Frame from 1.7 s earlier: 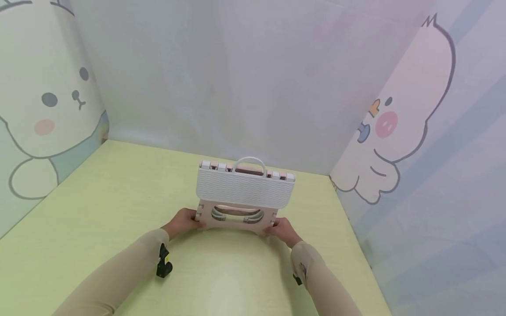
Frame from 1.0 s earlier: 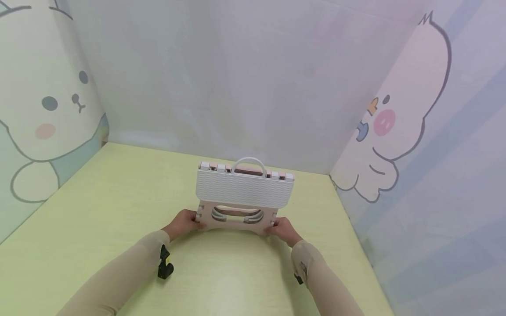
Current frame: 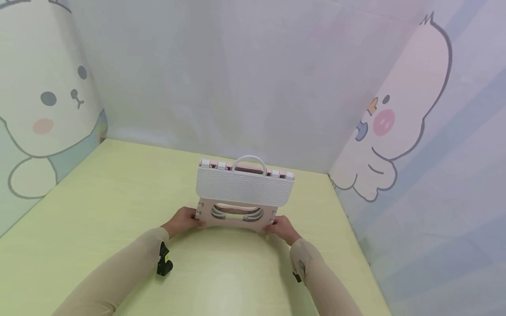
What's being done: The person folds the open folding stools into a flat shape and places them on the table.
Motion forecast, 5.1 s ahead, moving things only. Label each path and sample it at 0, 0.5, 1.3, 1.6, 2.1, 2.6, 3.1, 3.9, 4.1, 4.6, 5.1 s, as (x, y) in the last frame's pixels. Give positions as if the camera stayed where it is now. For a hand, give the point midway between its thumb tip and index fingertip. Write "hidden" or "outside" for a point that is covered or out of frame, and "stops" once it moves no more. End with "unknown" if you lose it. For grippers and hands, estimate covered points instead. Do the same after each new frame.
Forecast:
left hand: (202, 226) (202, 226) (202, 225) (202, 225) (202, 226) (202, 225) (198, 221) (195, 215) stops

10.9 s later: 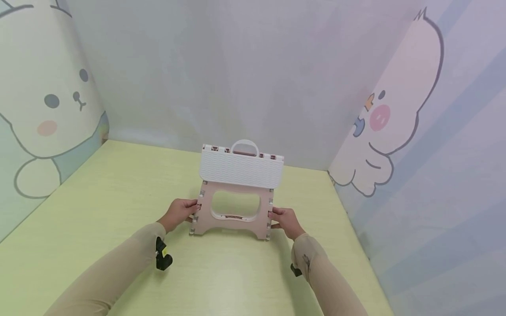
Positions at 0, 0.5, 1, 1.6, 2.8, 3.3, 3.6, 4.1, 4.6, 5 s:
pink and white folding stool: (238, 190) (238, 190) (236, 190) (236, 191) (235, 195) (235, 196) stops
left hand: (198, 207) (198, 208) (196, 209) (197, 210) (196, 214) stops

